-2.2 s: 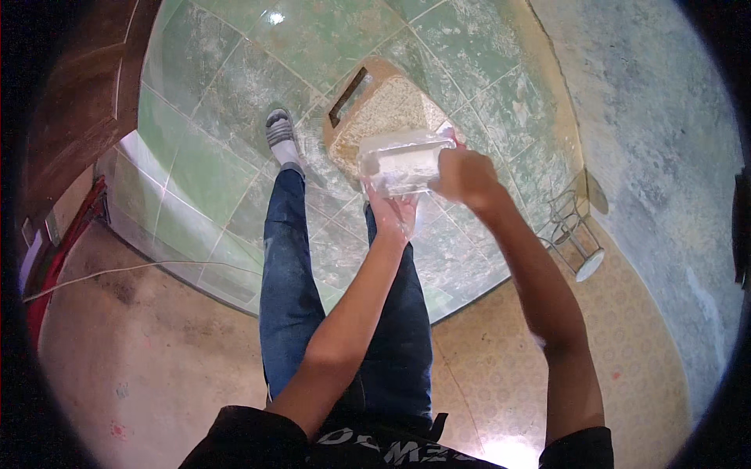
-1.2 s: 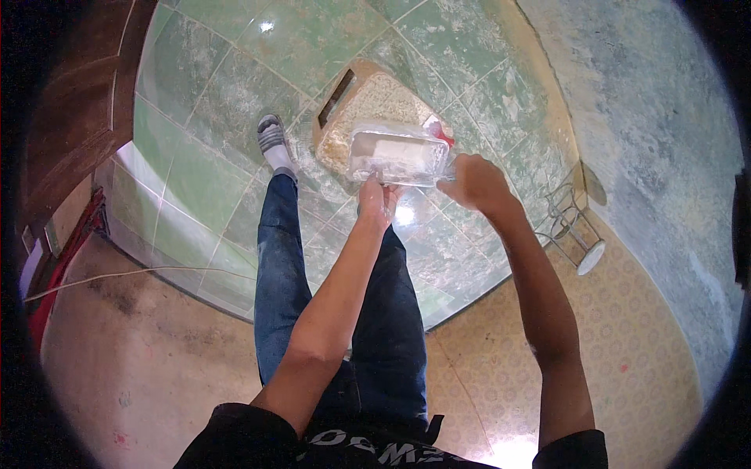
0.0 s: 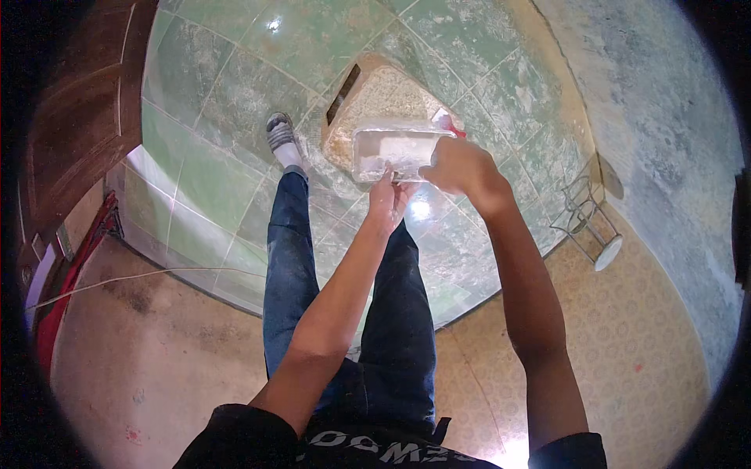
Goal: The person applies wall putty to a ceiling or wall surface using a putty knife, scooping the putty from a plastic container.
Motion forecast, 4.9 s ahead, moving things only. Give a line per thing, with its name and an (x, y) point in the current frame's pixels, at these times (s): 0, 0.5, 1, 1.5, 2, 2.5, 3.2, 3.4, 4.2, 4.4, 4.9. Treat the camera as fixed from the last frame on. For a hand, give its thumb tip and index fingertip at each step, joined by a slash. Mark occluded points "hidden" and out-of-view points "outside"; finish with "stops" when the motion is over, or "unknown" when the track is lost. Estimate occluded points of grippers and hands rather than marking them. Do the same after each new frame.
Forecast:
clear plastic putty container: (401, 152) (409, 156) (405, 154) (410, 155) (415, 156) (406, 157) (381, 150) (390, 154) (393, 152) stops
narrow metal putty knife: (414, 174) (420, 171) (432, 171) (425, 180) (408, 190) (397, 193) (360, 190) (365, 194) (375, 187) (374, 180) (381, 177)
left hand: (389, 165)/(408, 162) (352, 158)/(392, 161) (353, 153)/(388, 155) (356, 154)/(391, 155) (360, 161)/(387, 159) (341, 136)/(352, 143) (343, 157)/(359, 155) (350, 161)/(367, 160) (351, 158)/(370, 156) stops
right hand: (427, 171)/(441, 161) (430, 176)/(446, 169) (441, 183)/(451, 172) (423, 192)/(431, 181) (405, 194)/(411, 201) (395, 197)/(401, 201) (367, 203)/(378, 199) (372, 201)/(381, 196) (387, 193)/(393, 182) (384, 189)/(390, 178) (395, 182)/(399, 171)

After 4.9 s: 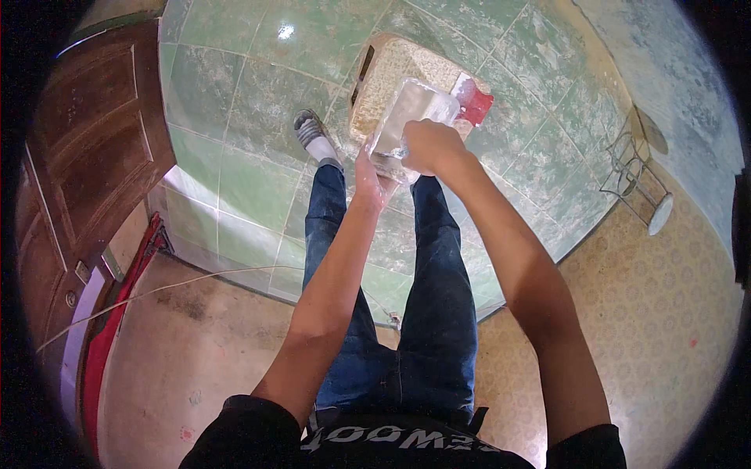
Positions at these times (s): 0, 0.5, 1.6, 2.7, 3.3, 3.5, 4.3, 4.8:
narrow metal putty knife: (399, 152) (393, 151) (409, 155) (408, 162) hidden hidden (412, 174) (391, 169)
right hand: (413, 156)/(417, 144) (416, 154)/(413, 146) (425, 160)/(424, 150) (415, 158)/(420, 158) (404, 149)/(409, 151) (406, 151)/(409, 152) (422, 176)/(428, 178) (406, 175)/(410, 172)

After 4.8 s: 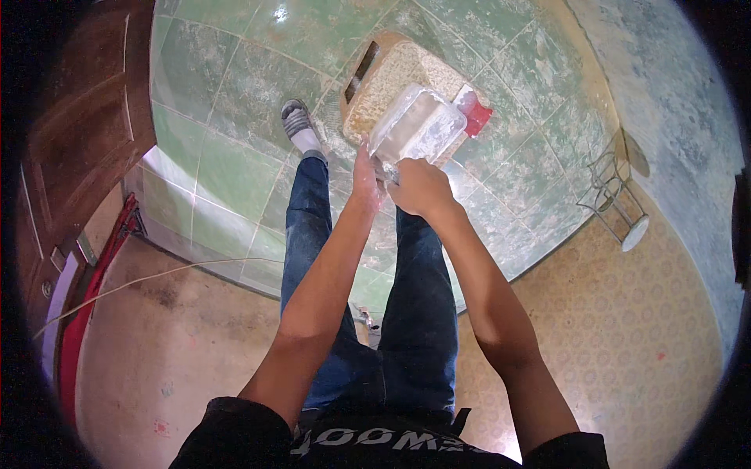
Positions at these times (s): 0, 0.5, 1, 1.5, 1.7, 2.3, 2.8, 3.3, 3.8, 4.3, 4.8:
narrow metal putty knife: (390, 176) (454, 119) (452, 115) (435, 100) (417, 117) (401, 140) (414, 127) (427, 114) (404, 146) (415, 153) (416, 119)
left hand: (368, 137)/(389, 139) (385, 140)/(382, 129) stops
right hand: (405, 183)/(408, 180) (453, 144)/(459, 133) (453, 145)/(456, 131) (439, 126)/(437, 109) (434, 138)/(432, 128) (404, 159)/(404, 159) (411, 156)/(411, 157) (430, 131)/(429, 130) (416, 151)/(415, 149) (429, 159)/(431, 155) (425, 141)/(425, 141)

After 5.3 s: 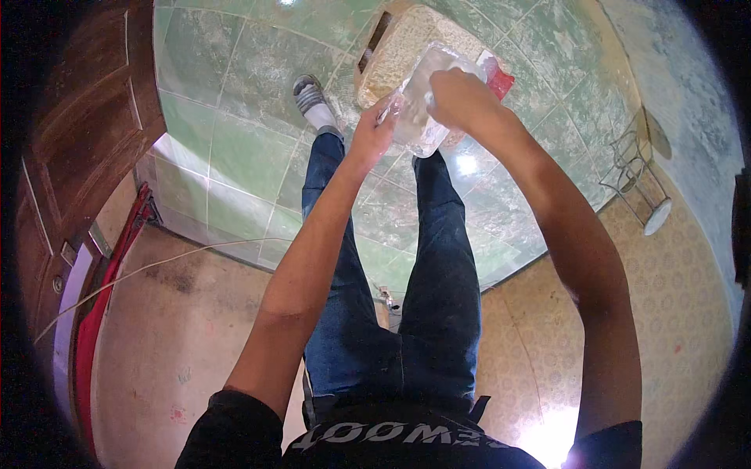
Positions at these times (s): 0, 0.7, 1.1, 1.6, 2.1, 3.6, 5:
narrow metal putty knife: (429, 98) (434, 107) (410, 107) (451, 70) (423, 118) (452, 137) (440, 110)
left hand: (400, 108)/(402, 96) (403, 107)/(406, 98) (401, 108)/(403, 98) (404, 106)/(402, 90) (400, 103)/(399, 89) (363, 117)/(372, 121) (439, 119)/(423, 106)
right hand: (436, 105)/(443, 97) (440, 110)/(445, 101) (424, 117)/(427, 113) (447, 88)/(451, 83) (432, 131)/(430, 121) (469, 156)/(466, 150) (483, 84)/(512, 91)

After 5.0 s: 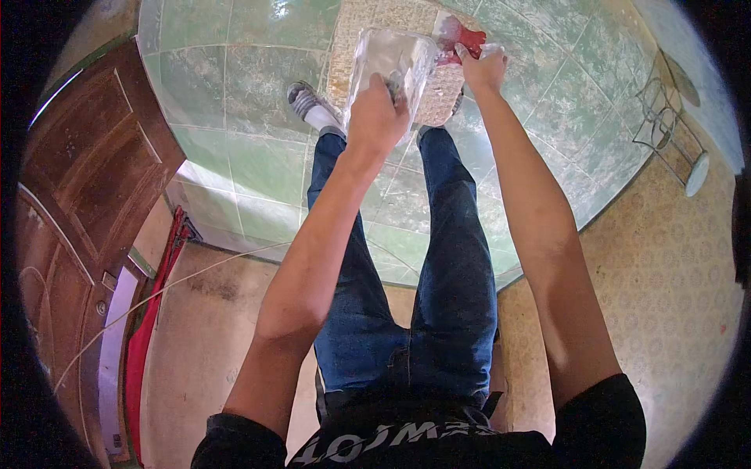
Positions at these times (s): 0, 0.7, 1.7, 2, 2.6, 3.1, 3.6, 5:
narrow metal putty knife: (397, 89) hidden hidden hidden (380, 114) (391, 70) (380, 115) (389, 143)
wide red scraper: (460, 40) (460, 50) (468, 74) (470, 82) (467, 96) (466, 98) (469, 98) (446, 53)
left hand: (397, 99)/(378, 90) (398, 84)/(383, 69) (385, 123)/(380, 117) (390, 76)/(393, 70) (380, 133)/(388, 126) (392, 93)/(401, 83) (365, 134)/(375, 121) (393, 180)/(390, 138)
right hand: (454, 48)/(492, 48) (461, 58)/(469, 57) (468, 83)/(470, 83) (471, 90)/(472, 89) (470, 105)/(471, 108) (470, 106)/(470, 108) (470, 106)/(470, 109) (382, 146)/(392, 147)

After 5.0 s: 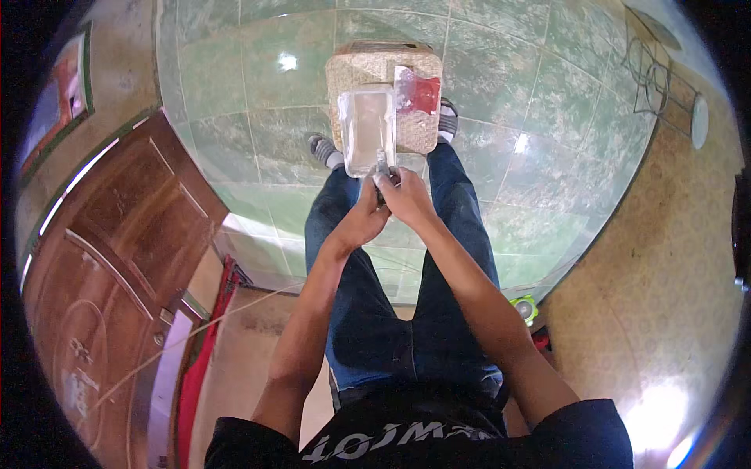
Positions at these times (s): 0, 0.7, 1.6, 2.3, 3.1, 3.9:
narrow metal putty knife: (384, 174) (359, 155) (368, 139) (353, 129) (376, 158) (370, 157)
left hand: (391, 202)/(383, 170) (347, 86)/(371, 104) (343, 77)/(373, 92) (335, 72)/(369, 93) (338, 78)/(355, 88) (346, 77)/(360, 86)
right hand: (378, 178)/(390, 177) (356, 158)/(359, 166) (363, 144)/(368, 148) (350, 136)/(356, 142) (376, 156)/(375, 163) (370, 154)/(372, 160)

